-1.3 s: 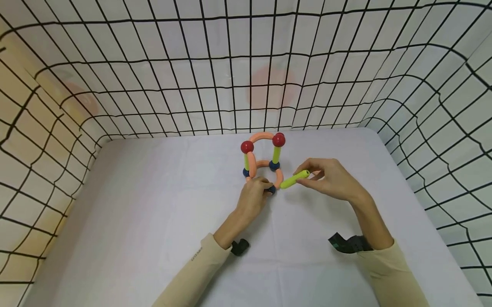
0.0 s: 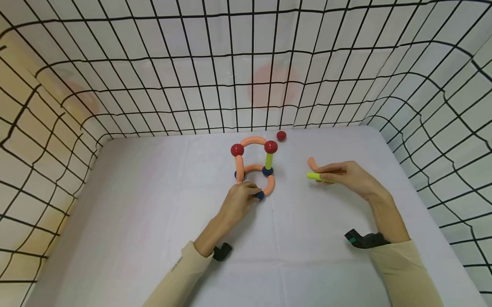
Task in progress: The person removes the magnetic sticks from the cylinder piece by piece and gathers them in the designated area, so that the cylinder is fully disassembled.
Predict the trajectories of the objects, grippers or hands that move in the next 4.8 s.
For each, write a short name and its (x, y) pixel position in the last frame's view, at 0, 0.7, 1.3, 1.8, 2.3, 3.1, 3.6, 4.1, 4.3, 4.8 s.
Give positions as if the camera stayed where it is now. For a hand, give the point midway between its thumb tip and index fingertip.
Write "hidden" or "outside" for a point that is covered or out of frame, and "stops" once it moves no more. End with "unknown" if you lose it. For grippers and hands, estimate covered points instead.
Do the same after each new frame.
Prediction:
lime green straight magnetic stick: (320, 177) (336, 170) (343, 168) stops
orange curved magnetic stick: (240, 168) (240, 168) (240, 168) (240, 168) (240, 168) (240, 168) (240, 168) (240, 169) (243, 171) (248, 173)
left hand: (264, 195) (263, 195) (263, 195) (263, 196) (263, 195) (240, 190) (244, 187) (246, 188) (247, 189) (252, 195)
right hand: (322, 173) (336, 168) (339, 169) (339, 170) (336, 162) (270, 187) (258, 194) (259, 195) (262, 195) (269, 194)

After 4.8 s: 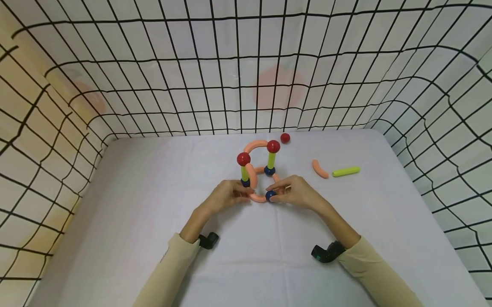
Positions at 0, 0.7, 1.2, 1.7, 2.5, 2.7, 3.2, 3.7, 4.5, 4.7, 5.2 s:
orange curved magnetic stick: (252, 175) (257, 177) (260, 177) (260, 176) (260, 175) (260, 175) (265, 173) (276, 168) (306, 172) (310, 174) (309, 178)
left hand: (255, 197) (260, 199) (262, 200) (244, 170) (254, 166) stops
right hand: (272, 195) (279, 191) (281, 186) (273, 168) (263, 176) (263, 176) (267, 175) (279, 169) (307, 171) (310, 173) (310, 177)

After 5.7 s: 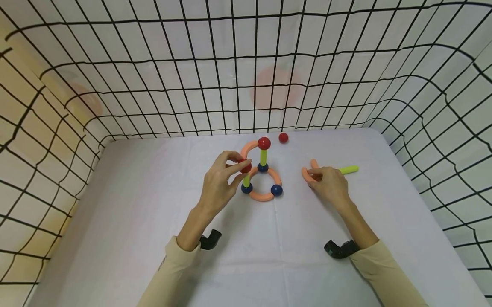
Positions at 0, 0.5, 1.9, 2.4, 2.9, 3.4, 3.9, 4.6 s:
lime green straight magnetic stick: (347, 171) (347, 171) (347, 171) (354, 170) (345, 170) (338, 169) (339, 162) (352, 165)
right hand: (312, 176) (312, 173) (314, 167) (321, 166) (329, 168) (333, 171) (339, 171) (356, 165)

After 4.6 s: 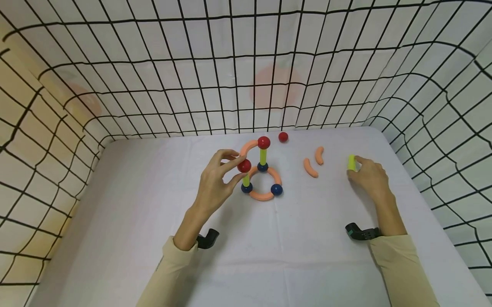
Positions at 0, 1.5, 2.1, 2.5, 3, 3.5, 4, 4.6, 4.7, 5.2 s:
orange curved magnetic stick: (248, 146) (248, 146) (248, 146) (248, 146) (248, 146) (248, 146) (247, 146) (246, 146) (245, 148) (245, 157)
left hand: (250, 166) (248, 167) (245, 167) (232, 170) (238, 179) (247, 184) (248, 185) (247, 187) (247, 188) (253, 196)
right hand: (356, 164) (360, 171) (357, 171) (353, 167) (309, 165) (281, 184) (280, 188) (280, 188) (280, 187) (284, 181)

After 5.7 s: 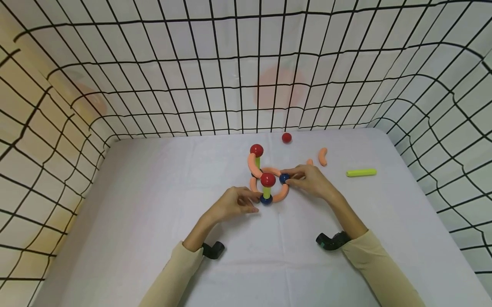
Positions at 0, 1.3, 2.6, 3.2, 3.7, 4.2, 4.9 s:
left hand: (263, 204) (260, 190) (248, 162) (271, 178) stops
right hand: (288, 177) (280, 198) (291, 161) (280, 181) stops

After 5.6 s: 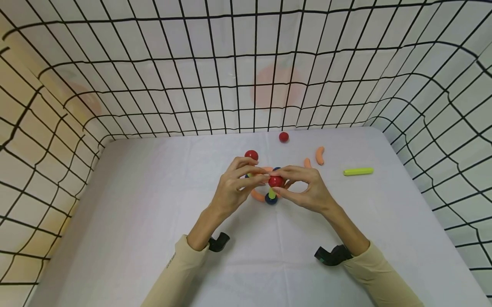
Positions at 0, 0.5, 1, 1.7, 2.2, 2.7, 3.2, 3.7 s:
left hand: (269, 180) (268, 180) (265, 180) (265, 179) (264, 177) (255, 164) (240, 170) (246, 181)
right hand: (277, 184) (277, 185) (278, 181) (277, 180) (278, 179) (287, 168) (287, 172) (283, 191)

